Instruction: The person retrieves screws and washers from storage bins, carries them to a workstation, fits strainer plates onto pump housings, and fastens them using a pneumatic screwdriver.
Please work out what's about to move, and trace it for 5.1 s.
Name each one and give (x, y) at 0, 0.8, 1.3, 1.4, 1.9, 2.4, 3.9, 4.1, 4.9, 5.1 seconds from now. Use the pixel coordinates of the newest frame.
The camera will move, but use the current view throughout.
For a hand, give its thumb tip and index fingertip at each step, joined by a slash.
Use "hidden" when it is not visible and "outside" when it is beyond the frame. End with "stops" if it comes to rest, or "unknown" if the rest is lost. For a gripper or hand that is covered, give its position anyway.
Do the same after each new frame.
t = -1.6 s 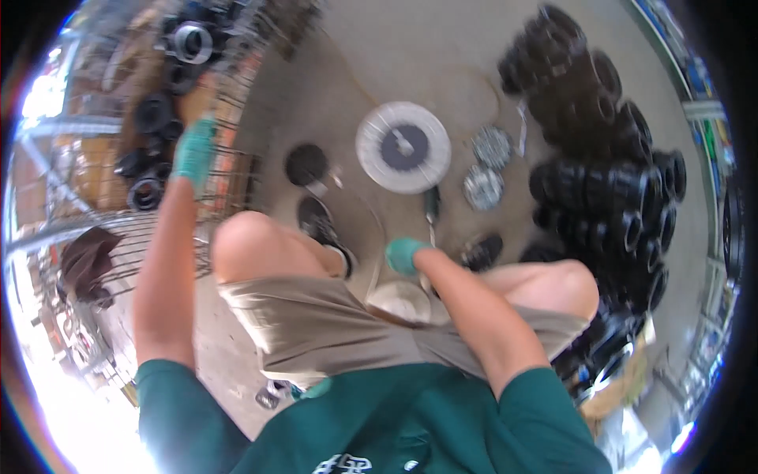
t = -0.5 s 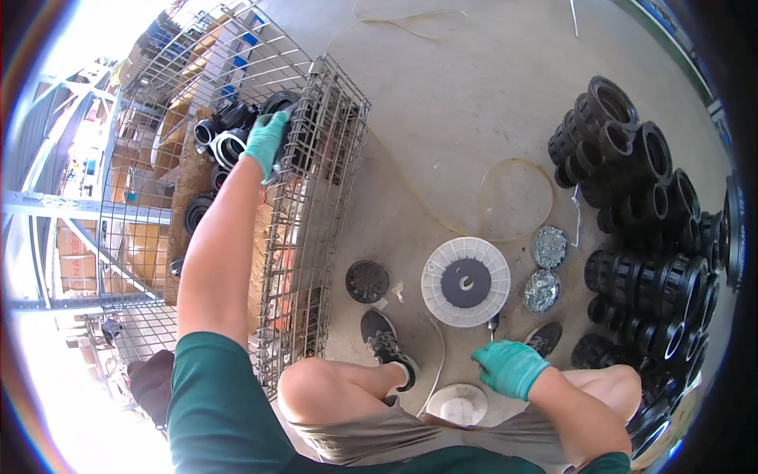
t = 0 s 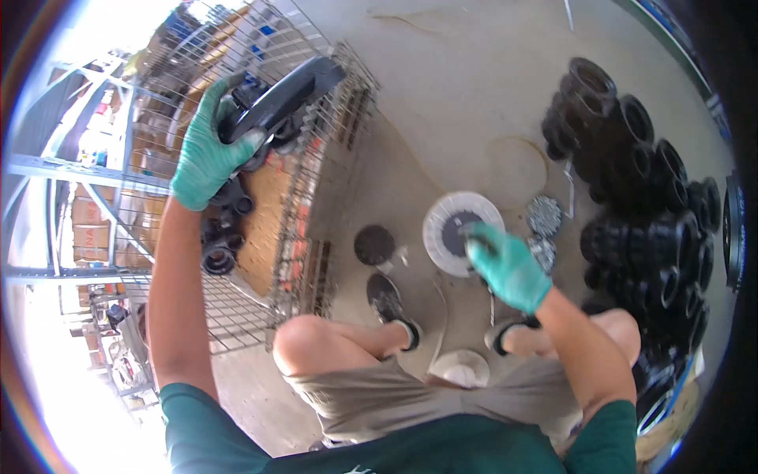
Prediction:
black pump housing: (280, 102) (466, 267) (464, 250) (462, 250) (459, 260) stops
black perforated strainer plate: (374, 244) (374, 244) (374, 244) (374, 244) (374, 244) (371, 244) (477, 241) (466, 239) stops
left hand: (265, 133)/(246, 76) (441, 251)/(456, 253) (413, 222)/(430, 199) (410, 219)/(425, 191) (389, 218)/(385, 189) (389, 253)/(357, 219) (452, 284)/(453, 206) (452, 266)/(440, 215) (444, 278)/(437, 210) (445, 277)/(436, 209)
right hand: (472, 248)/(472, 235) (448, 289)/(451, 276) (456, 271)/(452, 269) (469, 269)/(461, 270) (510, 258)/(507, 256) (487, 317)/(491, 304) (502, 239)/(500, 227) (492, 236)/(493, 226) (493, 238)/(497, 222) (493, 238)/(497, 219)

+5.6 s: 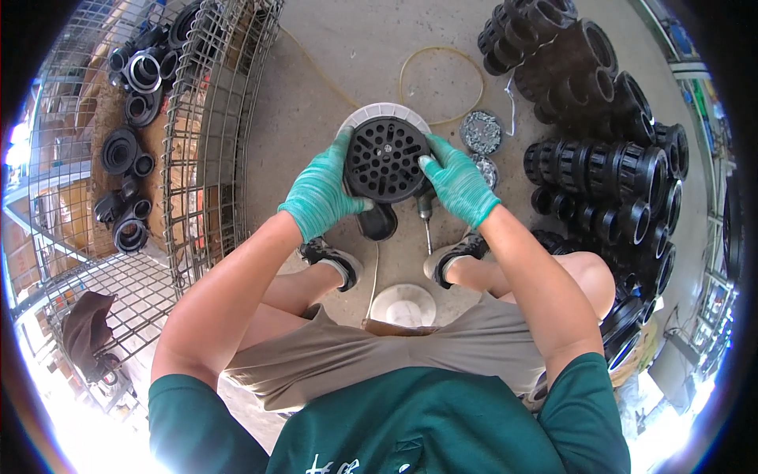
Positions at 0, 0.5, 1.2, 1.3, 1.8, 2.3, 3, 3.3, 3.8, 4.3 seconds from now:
handful of small screws: hidden hidden hidden hidden (491, 137) (501, 118) (432, 186) (432, 183) (434, 173) (440, 174)
left hand: (370, 209)/(350, 127) (375, 211)/(352, 130) (368, 180)/(366, 126) (366, 180)/(367, 126) (381, 184)/(383, 125) (421, 158)/(412, 132) (415, 144)/(453, 163) (425, 157)/(451, 162) (440, 178)/(452, 162) (435, 177)/(444, 159)
right hand: (422, 159)/(427, 136) (425, 157)/(430, 136) (477, 145)/(481, 131) (474, 143)/(477, 129) (489, 141)/(489, 135) (506, 119)/(504, 112) (463, 164)/(451, 147) (482, 149)/(477, 132) (461, 178)/(454, 155) (455, 172)/(450, 153)

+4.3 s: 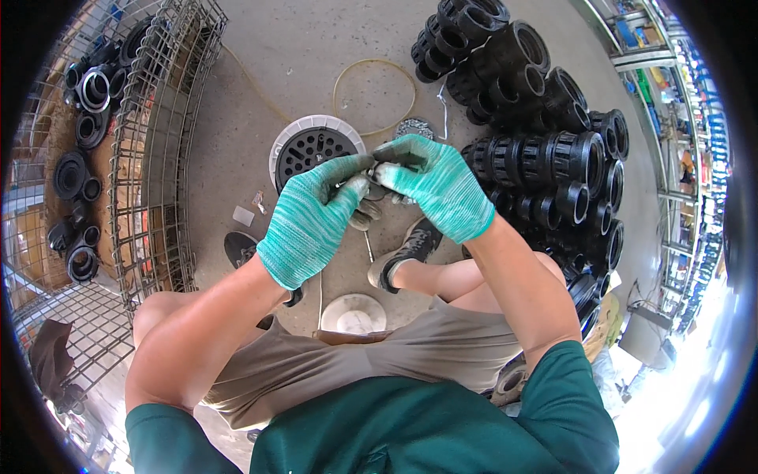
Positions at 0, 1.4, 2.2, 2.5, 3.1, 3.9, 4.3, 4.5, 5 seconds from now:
handful of small screws: (368, 177) hidden (362, 203) (359, 205) (355, 191) (322, 199) (326, 200) (325, 198) (330, 194)
small metal washers: hidden (422, 184) (372, 193) (370, 189) (365, 196) (392, 196) (404, 196) (393, 206) hidden
silver screw with washer: hidden hidden hidden hidden hidden (332, 179) (333, 168) (328, 165) (336, 166)
left hand: (363, 179)/(372, 163) (301, 140)/(322, 141) (356, 189)/(381, 185) (359, 200)/(374, 184) (355, 183)/(368, 175) (322, 174)/(333, 181) (322, 165)/(338, 167) (315, 160)/(333, 163) (327, 166)/(340, 163)
right hand: (382, 173)/(378, 156) (421, 185)/(420, 179) (379, 187)/(365, 176) (377, 184)/(363, 174) (372, 182)/(360, 170) (447, 171)/(441, 161) (366, 194)/(367, 172) (357, 209)/(358, 184) (350, 205)/(355, 185)

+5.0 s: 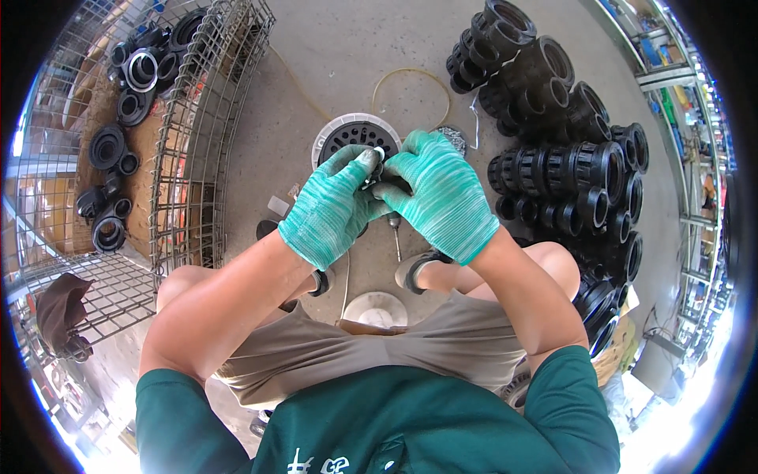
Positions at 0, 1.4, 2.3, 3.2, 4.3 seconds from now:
green pneumatic screwdriver: (393, 216) (393, 216) (393, 216) (412, 195) (489, 52)
handful of small screws: (371, 178) (370, 196) (346, 190) hidden hidden
silver screw with washer: (378, 153) (395, 164) (374, 151) (292, 98) (355, 137)
left hand: (371, 152)/(382, 151) (385, 159)/(395, 161) (364, 151)/(370, 153) (292, 103)/(299, 106) (347, 145)/(348, 143)
right hand: (388, 190)/(394, 171) (408, 176)/(406, 161) (421, 142)/(420, 148) (395, 188)/(410, 183) (502, 29)/(501, 18)

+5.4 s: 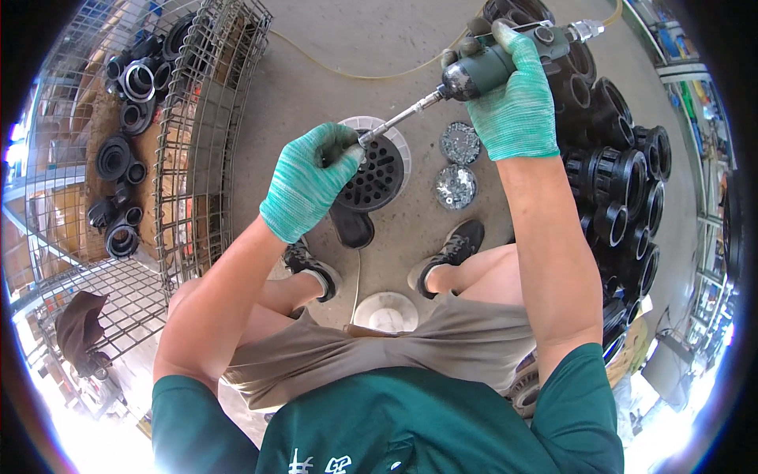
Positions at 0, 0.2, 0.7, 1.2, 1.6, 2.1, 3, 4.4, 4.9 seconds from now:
green pneumatic screwdriver: (490, 68) (477, 68) (459, 76) (352, 93) (298, 122) (380, 80) (464, 127) (412, 148) (416, 141)
left hand: (356, 156)/(355, 144) (361, 147)/(359, 133) (361, 147)/(355, 133) (363, 158)/(356, 136) (369, 159)/(363, 137) (342, 133)/(344, 125) (339, 143)/(348, 123) (360, 137)/(357, 144) (346, 132)/(362, 133)
right hand: (502, 32)/(495, 28) (477, 33)/(477, 26) (414, 81)/(426, 48) (353, 116)/(353, 79) (343, 130)/(335, 99) (412, 76)/(412, 40) (412, 114)/(414, 96) (373, 144)/(380, 129) (371, 141)/(383, 128)

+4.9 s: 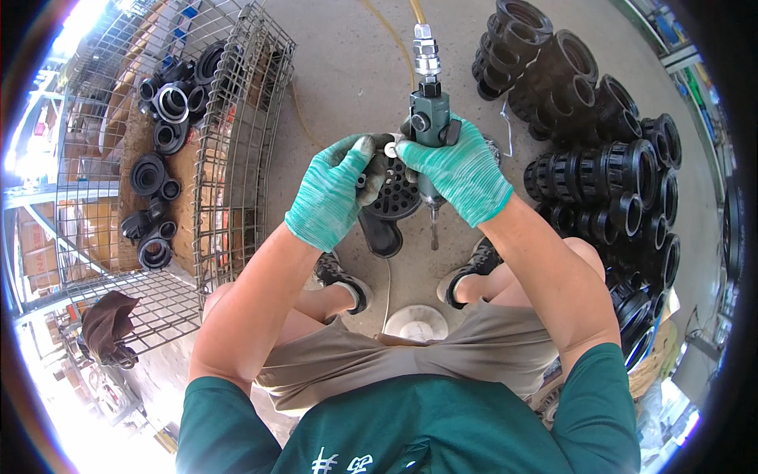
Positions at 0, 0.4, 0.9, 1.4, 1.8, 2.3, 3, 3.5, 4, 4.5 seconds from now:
green pneumatic screwdriver: (430, 139) (428, 136) (428, 147) (430, 145) (431, 152) (444, 136) (496, 92) (498, 95) (489, 122) (460, 140)
silver screw with washer: (391, 149) (389, 148) (389, 142) (391, 149) (391, 154) (375, 159) (386, 175) (390, 176) (411, 192) (414, 197)
left hand: (372, 142)/(387, 145) (383, 152)/(397, 145) (383, 146)/(387, 146) (381, 155)/(391, 144) (378, 157)/(390, 144) (374, 159)/(379, 159) (382, 176)/(385, 175) (387, 178)/(389, 170) (405, 201)/(399, 183) (409, 204)/(405, 188)
right hand: (394, 150)/(405, 139) (397, 149)/(405, 130) (399, 152)/(399, 137) (394, 150)/(403, 139) (401, 150)/(400, 143) (419, 124)/(421, 124) (495, 56)/(496, 52) (503, 58)/(495, 56) (473, 100)/(478, 88) (425, 149)/(431, 120)

